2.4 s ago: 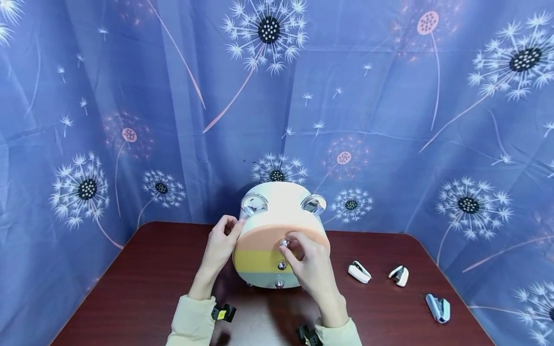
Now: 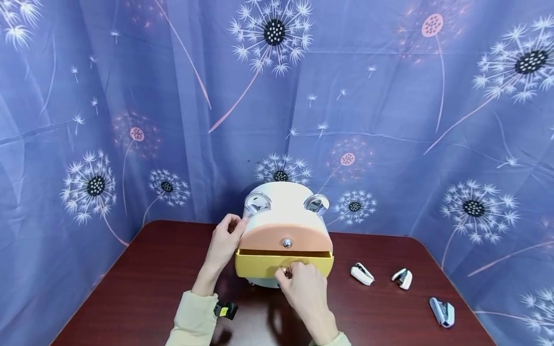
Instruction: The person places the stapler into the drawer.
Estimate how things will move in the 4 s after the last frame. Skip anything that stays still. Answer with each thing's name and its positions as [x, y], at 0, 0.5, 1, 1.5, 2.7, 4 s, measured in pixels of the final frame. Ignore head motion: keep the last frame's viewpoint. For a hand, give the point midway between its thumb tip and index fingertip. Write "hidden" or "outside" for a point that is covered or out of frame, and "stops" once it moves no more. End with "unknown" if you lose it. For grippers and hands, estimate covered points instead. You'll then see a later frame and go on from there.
yellow drawer: [282, 262] [285, 272] [286, 279] [287, 281] [286, 290] [287, 290]
right hand: [291, 278] [291, 294] [291, 309] [293, 312] [291, 328] [402, 292]

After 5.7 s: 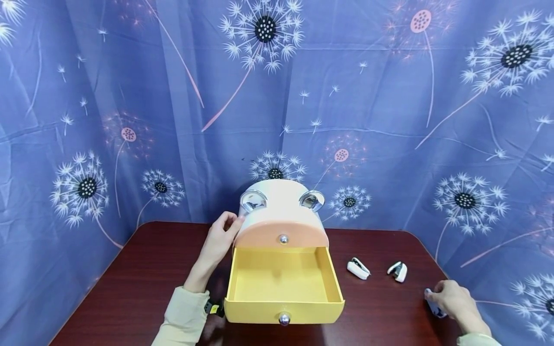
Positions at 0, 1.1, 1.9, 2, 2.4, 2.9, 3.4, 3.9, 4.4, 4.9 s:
light blue stapler: hidden [392, 247] [328, 244] [318, 248] [277, 259] [249, 275] [248, 291] [249, 292] [253, 290] [257, 284]

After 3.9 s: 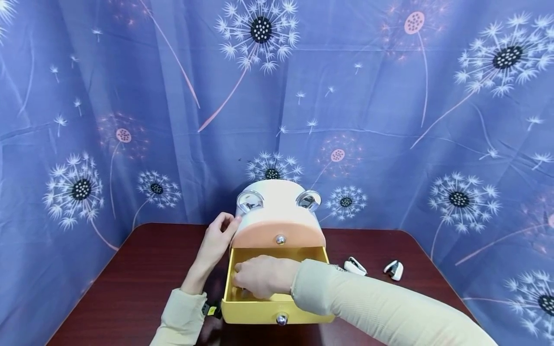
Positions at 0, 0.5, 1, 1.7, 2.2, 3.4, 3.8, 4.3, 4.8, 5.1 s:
light blue stapler: [246, 292] [250, 291] [254, 284] stops
pale pink stapler: [394, 269] [394, 269] [394, 269] [394, 269] [394, 269] [393, 269] [397, 269] [399, 260] [388, 257] [380, 256]
right hand: [247, 293] [253, 291] [276, 271] [343, 247] [378, 245] [392, 274] [397, 275] [396, 266] [384, 260] [376, 259]

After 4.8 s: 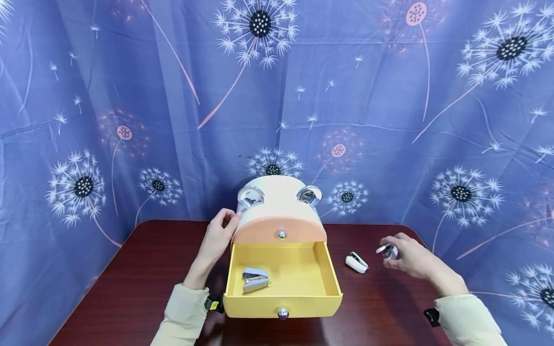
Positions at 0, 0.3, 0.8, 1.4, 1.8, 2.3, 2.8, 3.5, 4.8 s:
pale pink stapler: [388, 252] [380, 251] [353, 254] [313, 262] [291, 268] [283, 271] stops
right hand: [385, 255] [377, 254] [351, 258] [312, 267] [293, 274] [285, 275] [281, 277] [273, 275] [340, 246]

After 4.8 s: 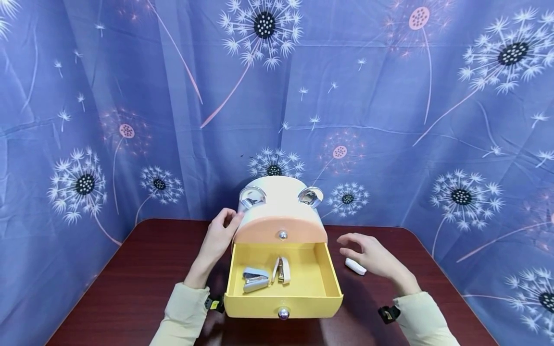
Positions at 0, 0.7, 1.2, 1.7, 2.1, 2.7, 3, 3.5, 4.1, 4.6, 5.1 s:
white stapler: [356, 266] [356, 265] [354, 263] [353, 262] [353, 257] [349, 246] [337, 246] [315, 260] [300, 280] stops
right hand: [341, 247] [354, 257] [352, 262] [355, 265] [354, 260] [347, 246] [336, 248] [316, 263] [303, 285] [302, 285] [297, 285]

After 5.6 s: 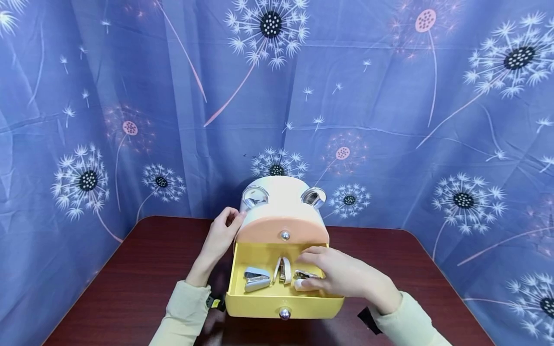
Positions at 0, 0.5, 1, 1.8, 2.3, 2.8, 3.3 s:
yellow drawer: [285, 285] [285, 285] [285, 285] [285, 284] [283, 276] [282, 262] [281, 256]
right hand: [300, 275] [302, 290] [295, 317] [290, 321] [289, 306] [287, 281] [287, 268]

